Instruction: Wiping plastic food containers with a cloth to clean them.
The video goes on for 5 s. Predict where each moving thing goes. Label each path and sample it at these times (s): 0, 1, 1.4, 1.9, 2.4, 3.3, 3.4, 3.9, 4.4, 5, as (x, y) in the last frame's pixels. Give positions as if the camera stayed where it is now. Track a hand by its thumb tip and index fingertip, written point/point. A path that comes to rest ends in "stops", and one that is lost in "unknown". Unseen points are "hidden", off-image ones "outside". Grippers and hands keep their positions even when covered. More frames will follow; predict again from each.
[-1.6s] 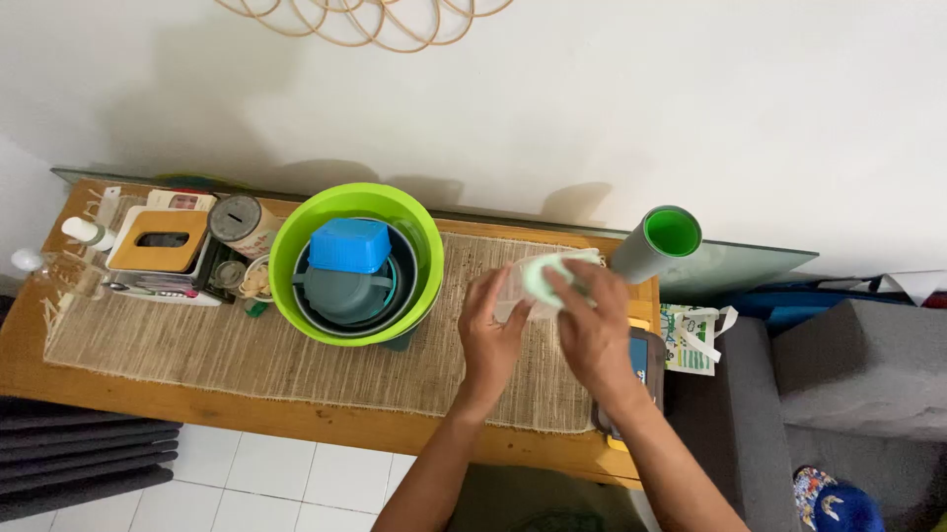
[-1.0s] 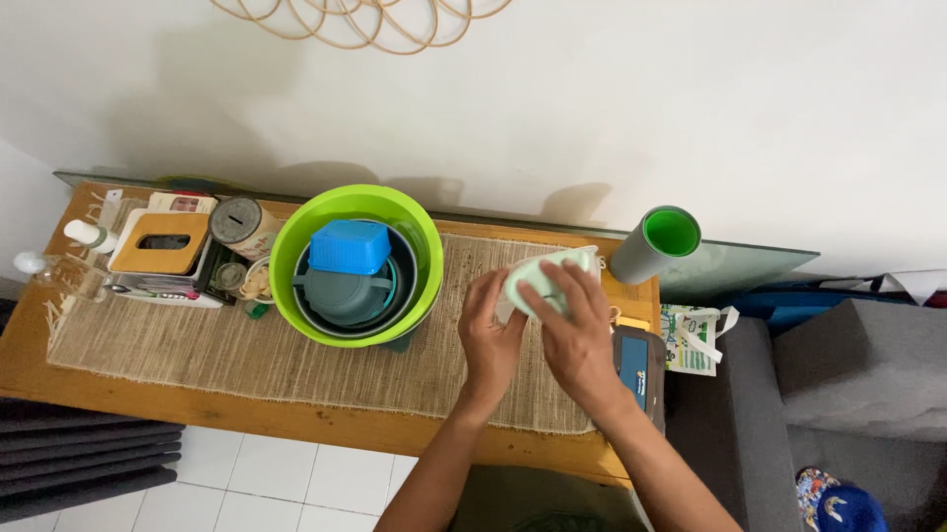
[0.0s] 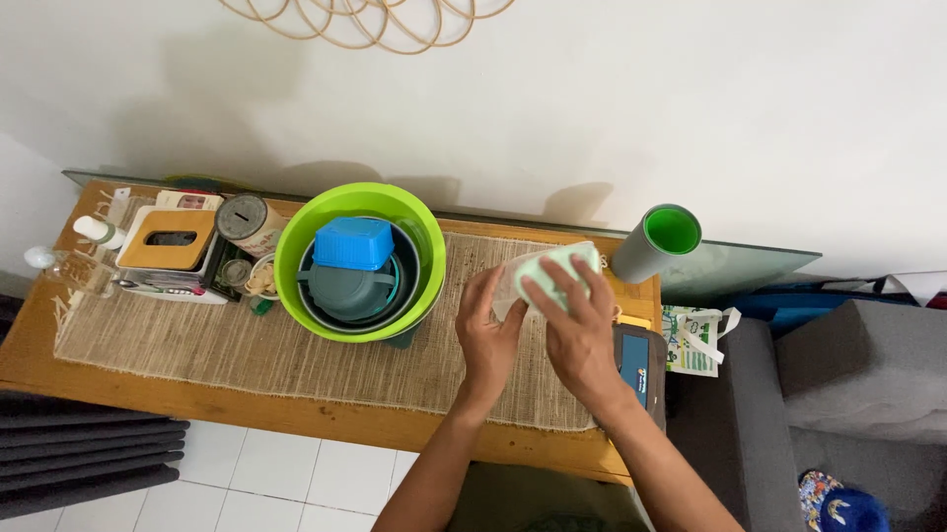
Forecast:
pale green cloth: (556, 275) (557, 276) (582, 272) (575, 270) (573, 270) (580, 283) (578, 277) (579, 267) (572, 263) (553, 270)
right hand: (559, 296)/(522, 279) (560, 298)/(527, 278) (596, 291)/(563, 262) (590, 294)/(553, 265) (591, 294)/(556, 263) (600, 297)/(579, 258) (597, 297)/(575, 258) (592, 291)/(559, 256) (581, 292)/(545, 258) (558, 296)/(522, 271)

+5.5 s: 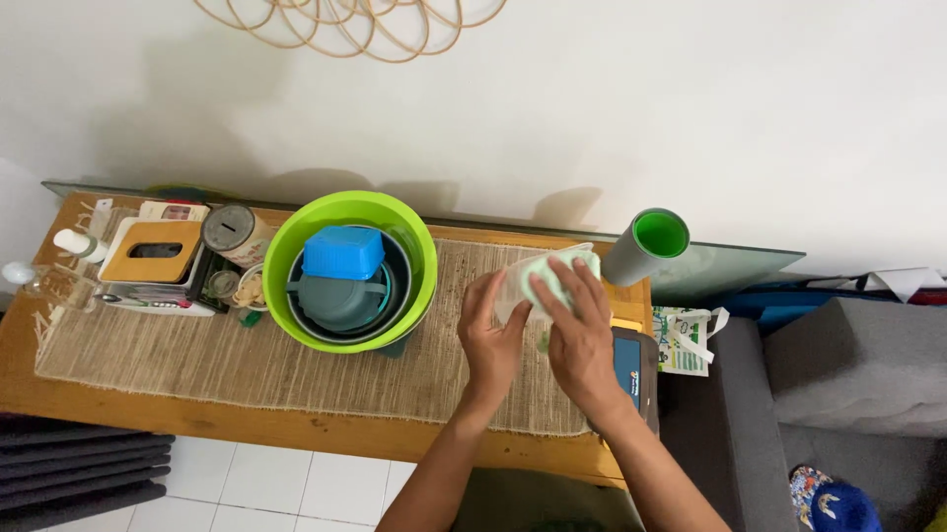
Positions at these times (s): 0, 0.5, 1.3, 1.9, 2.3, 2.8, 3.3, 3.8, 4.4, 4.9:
clear rectangular plastic food container: (543, 284) (547, 287) (540, 285) (533, 287) (546, 305) (542, 291) (554, 293) (548, 288) (538, 284) (537, 287)
pale green cloth: (559, 281) (568, 283) (552, 279) (585, 278) (564, 292) (577, 284) (536, 291) (575, 278) (589, 277) (589, 277)
left hand: (527, 301)/(504, 267) (527, 303)/(502, 268) (519, 305)/(495, 270) (507, 298)/(473, 262) (527, 314)/(515, 268) (511, 301)/(487, 268) (521, 306)/(499, 273) (517, 302)/(494, 272) (506, 297)/(476, 265) (506, 299)/(478, 268)
right hand: (569, 304)/(529, 279) (573, 305)/(538, 278) (558, 304)/(522, 282) (595, 288)/(582, 259) (580, 295)/(552, 284) (600, 292)/(574, 270) (547, 307)/(514, 291) (585, 296)/(554, 277) (605, 296)/(585, 263) (599, 297)/(575, 268)

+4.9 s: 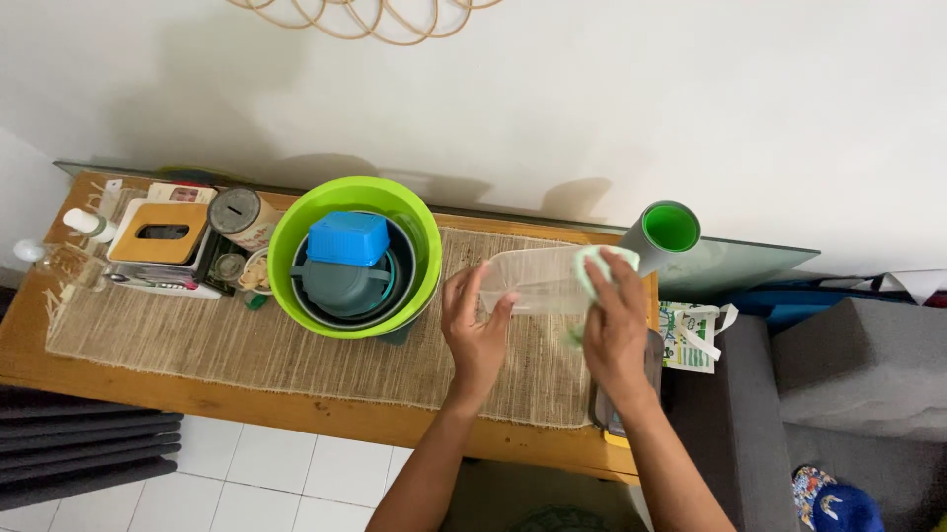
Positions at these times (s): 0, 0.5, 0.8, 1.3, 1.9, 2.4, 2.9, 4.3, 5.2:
clear rectangular plastic food container: (543, 281) (556, 284) (546, 279) (545, 282) (543, 282) (552, 285) (557, 280) (525, 298) (526, 273)
pale green cloth: (596, 272) (570, 280) (597, 272) (594, 278) (594, 275) (562, 279) (550, 281) (593, 345) (516, 348)
left hand: (511, 292)/(483, 260) (527, 297)/(503, 262) (513, 295)/(488, 261) (515, 297)/(491, 265) (511, 296)/(487, 264) (520, 296)/(498, 263) (526, 294)/(507, 261) (473, 281)/(461, 250) (468, 282)/(516, 274)
right hand: (605, 292)/(582, 262) (579, 297)/(551, 272) (609, 293)/(585, 260) (612, 298)/(591, 263) (603, 288)/(579, 261) (573, 299)/(540, 271) (557, 301)/(522, 280) (592, 335)/(577, 313) (523, 348)/(494, 319)

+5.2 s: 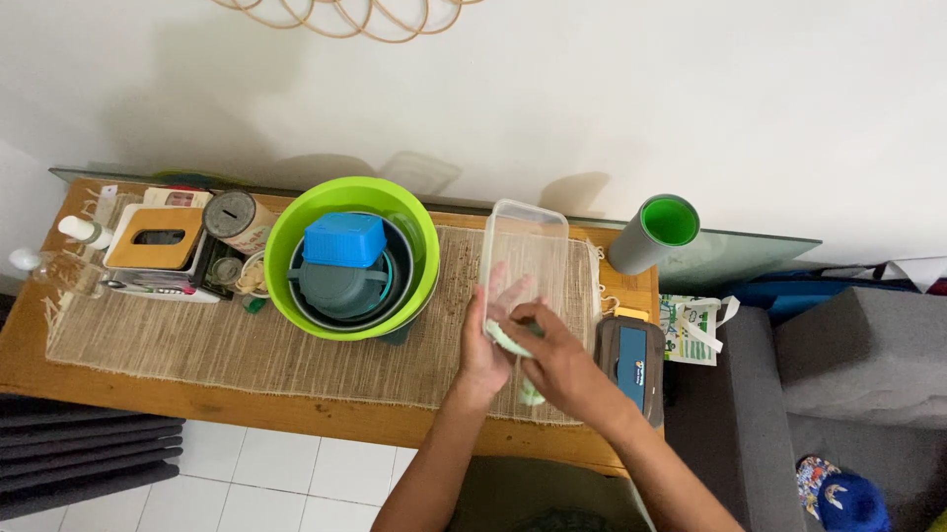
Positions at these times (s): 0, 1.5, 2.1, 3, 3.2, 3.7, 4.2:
clear rectangular plastic food container: (524, 269) (533, 278) (538, 281) (535, 283) (524, 274) (541, 280) (539, 277)
pale green cloth: (513, 346) (503, 287) (507, 281) (522, 263) (526, 297) (531, 261) (509, 267)
left hand: (465, 280)/(514, 271) (481, 297)/(521, 278) (485, 303)/(513, 286) (478, 285)/(517, 292) (466, 283)/(507, 280) (486, 294)/(515, 273) (485, 294)/(516, 290)
right hand: (520, 345)/(490, 317) (510, 298)/(489, 288) (517, 301)/(499, 289) (534, 282)/(516, 250) (531, 311)/(520, 287) (539, 281)/(529, 249) (508, 294)/(498, 273)

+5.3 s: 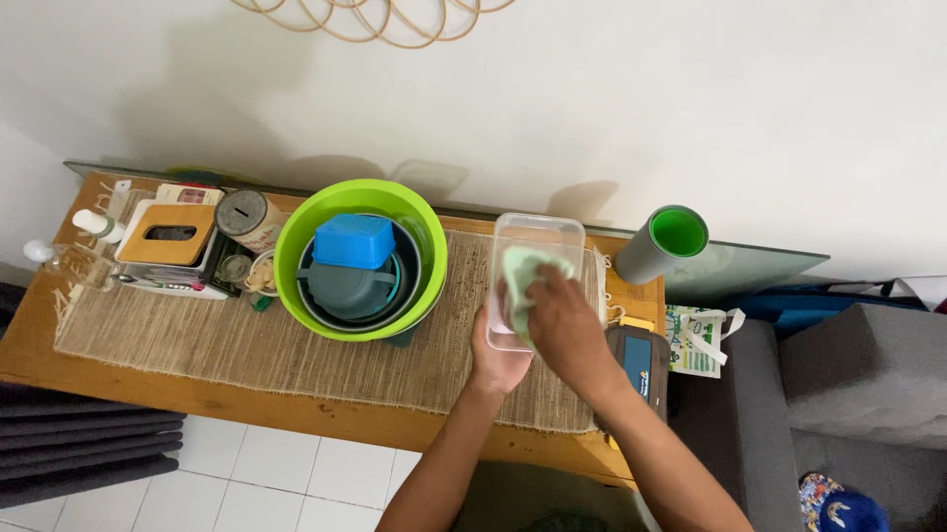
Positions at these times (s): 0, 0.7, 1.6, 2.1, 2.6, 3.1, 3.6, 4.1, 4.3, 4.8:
clear rectangular plastic food container: (536, 282) (533, 280) (541, 281) (540, 285) (557, 290) (535, 279) (555, 291) (537, 285) stops
pale green cloth: (528, 281) (530, 279) (503, 314) (541, 271) (533, 251) (534, 301) (544, 255) (515, 320) (509, 293) (527, 307)
left hand: (482, 287)/(522, 284) (481, 289)/(516, 275) (488, 300)/(520, 294) (485, 300)/(519, 278) (501, 306)/(533, 305) (483, 296)/(515, 277) (504, 305)/(531, 280) (484, 296)/(521, 282) (484, 306)/(520, 297) (480, 294)/(522, 277)
right hand: (531, 306)/(526, 304) (536, 301)/(529, 298) (515, 332)/(504, 325) (551, 298)/(542, 286) (533, 280)/(530, 270) (548, 318)/(541, 311) (563, 270)/(549, 248) (524, 330)/(507, 322) (514, 297)/(504, 282) (537, 318)/(528, 320)

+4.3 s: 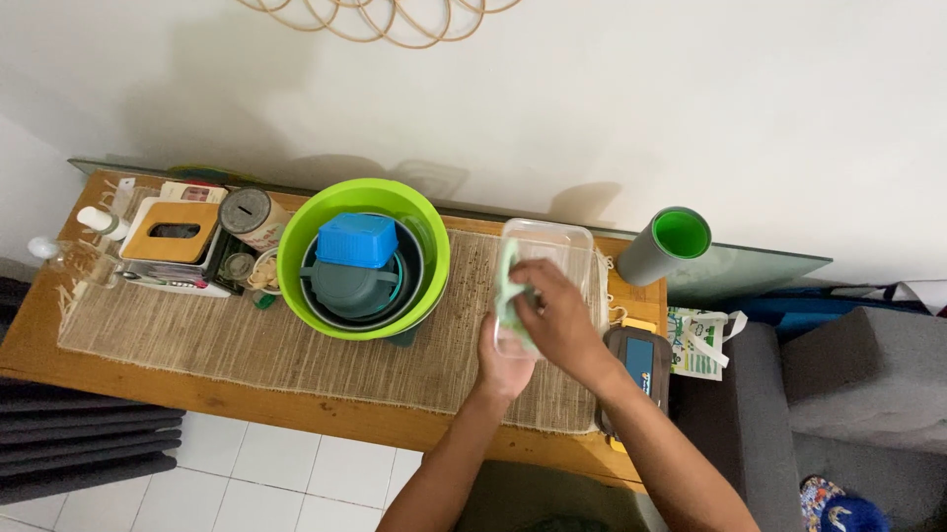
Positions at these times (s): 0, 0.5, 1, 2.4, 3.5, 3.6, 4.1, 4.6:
pale green cloth: (512, 293) (530, 307) (544, 262) (523, 288) (544, 271) (550, 276) (523, 273) (534, 318)
left hand: (486, 306)/(523, 297) (483, 294)/(525, 277) (496, 305)/(530, 280) (493, 307)/(529, 294) (496, 305)/(530, 281) (488, 298)/(534, 282) (496, 309)/(528, 298) (485, 299)/(523, 281)
right hand: (517, 296)/(507, 281) (540, 318)/(530, 320) (557, 261)/(541, 254) (527, 292)/(506, 283) (552, 279)/(544, 266) (559, 286)/(552, 277) (534, 298)/(525, 288) (545, 328)/(538, 324)

